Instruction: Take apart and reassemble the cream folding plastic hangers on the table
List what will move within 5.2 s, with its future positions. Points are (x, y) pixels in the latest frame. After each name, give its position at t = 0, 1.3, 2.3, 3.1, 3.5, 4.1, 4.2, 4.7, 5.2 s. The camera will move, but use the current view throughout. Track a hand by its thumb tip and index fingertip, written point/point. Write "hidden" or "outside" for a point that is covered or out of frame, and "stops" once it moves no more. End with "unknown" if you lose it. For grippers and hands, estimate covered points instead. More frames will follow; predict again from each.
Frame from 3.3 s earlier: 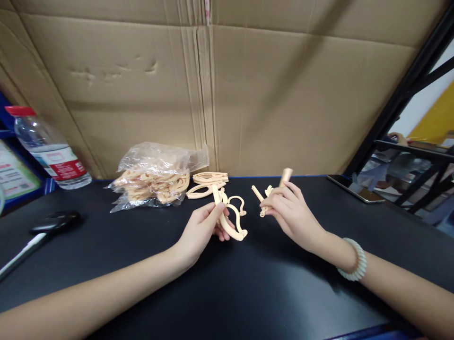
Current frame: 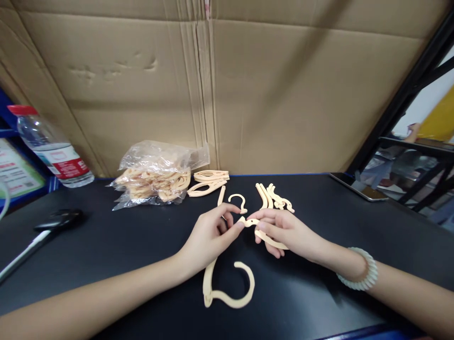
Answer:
cream folding hanger body: (211, 264) (224, 245) (208, 245) (218, 237) (227, 229) (222, 238) (221, 238) (204, 222) (221, 196)
cream hanger end clip: (266, 236) (269, 245) (284, 188) (280, 200) (280, 200) hidden hidden hidden hidden
cream hanger hook: (243, 286) (222, 281) hidden (237, 223) (262, 225) (263, 224) (262, 224) (264, 218) (267, 209)
left hand: (245, 223)/(242, 216) (233, 230)/(237, 235) (230, 206)/(231, 220) (228, 199)/(220, 205) (224, 203)/(212, 196) (252, 241)/(243, 248) (252, 242)/(245, 249) (244, 239)/(240, 244) (220, 221)/(231, 222)
right hand: (253, 222)/(247, 222) (251, 230)/(253, 247) (285, 186)/(277, 187) (253, 257)/(236, 243) (254, 246)/(251, 242) (255, 243)/(256, 242) (253, 246)/(256, 243) (257, 227)/(257, 226) (263, 215)/(258, 211)

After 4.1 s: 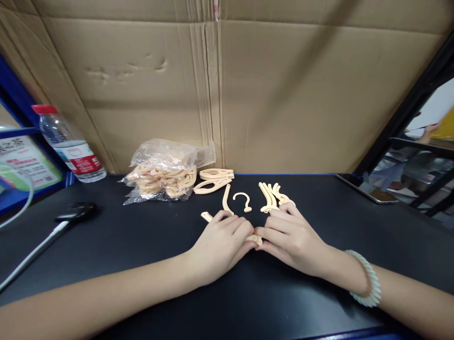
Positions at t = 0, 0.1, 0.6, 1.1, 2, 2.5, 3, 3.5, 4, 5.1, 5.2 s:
cream folding hanger body: (228, 231) (228, 231) (213, 215) (227, 192) (225, 192) (231, 188) stops
curved cream hanger arm: (267, 195) (267, 195) (267, 195) (267, 195) (267, 195) (267, 195) (267, 195) (266, 183) stops
cream hanger end clip: hidden hidden hidden hidden hidden (286, 198) (286, 188) stops
cream hanger hook: (267, 222) (266, 222) (268, 216) (271, 206) (245, 201) (251, 185) stops
left hand: (256, 238)/(247, 245) (256, 239)/(248, 246) (249, 235)/(245, 240) (225, 218)/(236, 219) (233, 220)/(240, 216) (232, 220)/(241, 217) (232, 220)/(242, 214) (236, 219)/(242, 201) (235, 220)/(241, 201) (213, 193)/(208, 196) (215, 192)/(211, 194)
right hand: (259, 240)/(260, 239) (257, 242)/(260, 240) (261, 224)/(261, 224) (268, 213)/(262, 209) (252, 211)/(243, 202) (288, 215)/(277, 203) (278, 199)/(269, 189) (269, 193)/(264, 193) (253, 219)/(244, 208) (250, 233)/(239, 231) (250, 231)/(240, 229)

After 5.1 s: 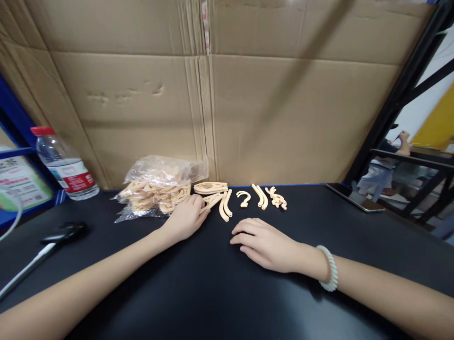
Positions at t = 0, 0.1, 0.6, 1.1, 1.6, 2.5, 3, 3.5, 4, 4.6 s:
cream folding hanger: (208, 202) (209, 200) (234, 225) (228, 224) (229, 223) (232, 237) (230, 243) (228, 248) (225, 251) (230, 246)
cream hanger end clip: hidden hidden hidden (259, 212) (266, 191) (269, 244) (266, 252) (264, 284) (274, 299) (281, 197)
left hand: (207, 208)/(202, 211) (209, 207)/(204, 209) (231, 232)/(234, 210) (218, 215)/(221, 220) (219, 217)/(224, 218) (233, 231)/(238, 231) (231, 232)/(232, 239) (233, 241)/(231, 244) (236, 243)/(227, 249) (230, 246)/(236, 242)
right hand: (242, 249)/(232, 247) (242, 247)/(232, 245) (243, 222)/(248, 232) (249, 214)/(252, 216) (255, 204)/(260, 211) (249, 232)/(242, 234) (246, 240)/(241, 247) (243, 259)/(251, 265) (247, 271)/(256, 275) (283, 196)/(278, 192)

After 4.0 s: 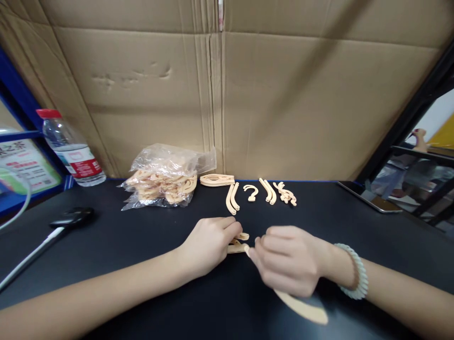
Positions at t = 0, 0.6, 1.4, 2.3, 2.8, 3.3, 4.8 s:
cream folding hanger: (236, 245) (238, 240) (241, 234) (237, 210) (231, 212) (227, 215) (226, 214)
cream hanger end clip: (292, 300) (290, 192) (283, 189) (288, 188) stops
curved cream hanger arm: hidden hidden hidden hidden (251, 232) (258, 225) (257, 187)
cream hanger end clip: hidden hidden hidden hidden (249, 198) (225, 195) (221, 195)
left hand: (245, 237)/(235, 242) (238, 239)/(244, 236) (237, 242)/(242, 239) (228, 212)/(234, 208) (233, 211)/(226, 204) (230, 204)/(224, 205) (234, 204)/(233, 210)
right hand: (258, 267)/(267, 271) (292, 191)/(286, 187) (283, 189)/(275, 190) (264, 226)/(253, 227) (251, 244)/(239, 237) (257, 225)/(252, 231) (266, 200)/(260, 203)

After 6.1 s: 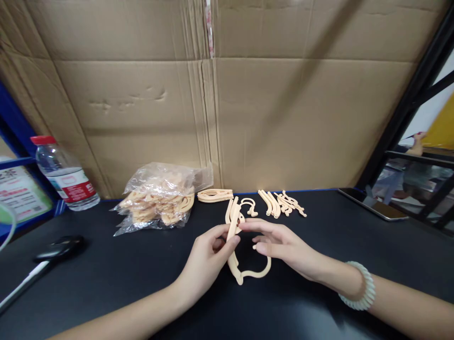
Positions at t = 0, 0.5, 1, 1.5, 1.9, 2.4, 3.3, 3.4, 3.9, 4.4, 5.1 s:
cream folding hanger: (233, 248) (229, 244) (234, 247) (212, 263) (219, 256) (227, 253) (226, 246) (225, 246) (217, 215) (223, 214) (223, 208)
cream hanger end clip: (239, 219) (269, 247) (262, 253) (289, 193) (287, 202) stops
cream hanger hook: (261, 262) (231, 271) (233, 262) (236, 254) (238, 248) (246, 236) (263, 243) (262, 244) (262, 236) (265, 211) (250, 208)
left hand: (242, 238)/(243, 231) (230, 238)/(240, 229) (226, 252)/(235, 254) (228, 222)/(229, 232) (226, 219)/(218, 224) (227, 220)/(220, 223) (245, 259)/(242, 269) (244, 258)/(242, 271) (230, 242)/(241, 249) (224, 237)/(231, 233) (235, 251)/(246, 234)
right hand: (254, 249)/(239, 229) (255, 236)/(249, 235) (250, 248)/(255, 264) (290, 190)/(282, 191) (298, 204)/(281, 203) (250, 275)/(244, 264) (250, 271)/(259, 266) (249, 275)/(256, 269) (253, 245)/(253, 248) (265, 217)/(256, 213) (261, 223)/(255, 227)

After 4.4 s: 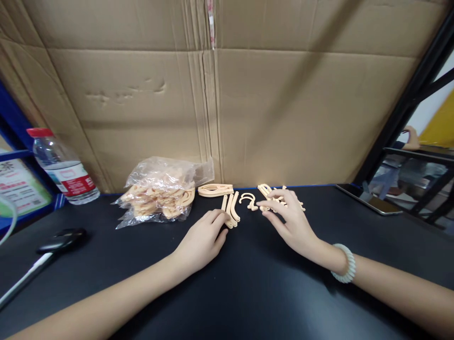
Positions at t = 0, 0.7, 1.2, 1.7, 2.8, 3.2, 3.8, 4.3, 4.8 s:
cream hanger hook: (265, 205) (251, 202) stops
cream folding hanger: (215, 189) (215, 189) (215, 189) (215, 189) (215, 189) (220, 186) (249, 228) (247, 231) (241, 226)
left hand: (225, 229)/(233, 225) (237, 242)/(247, 226) (240, 248)/(249, 220) (235, 240)/(239, 214) (229, 207)/(232, 205) (221, 190)/(218, 186) (248, 238)/(248, 213) (242, 225)/(240, 227) (226, 211)/(229, 212)
right hand: (265, 210)/(257, 206) (262, 216)/(256, 220) (263, 215)/(256, 220) (263, 215)/(256, 219) (266, 218)/(258, 221) (266, 218)/(258, 220) (257, 225)/(260, 238) (259, 226)/(264, 229) (267, 220)/(274, 218)

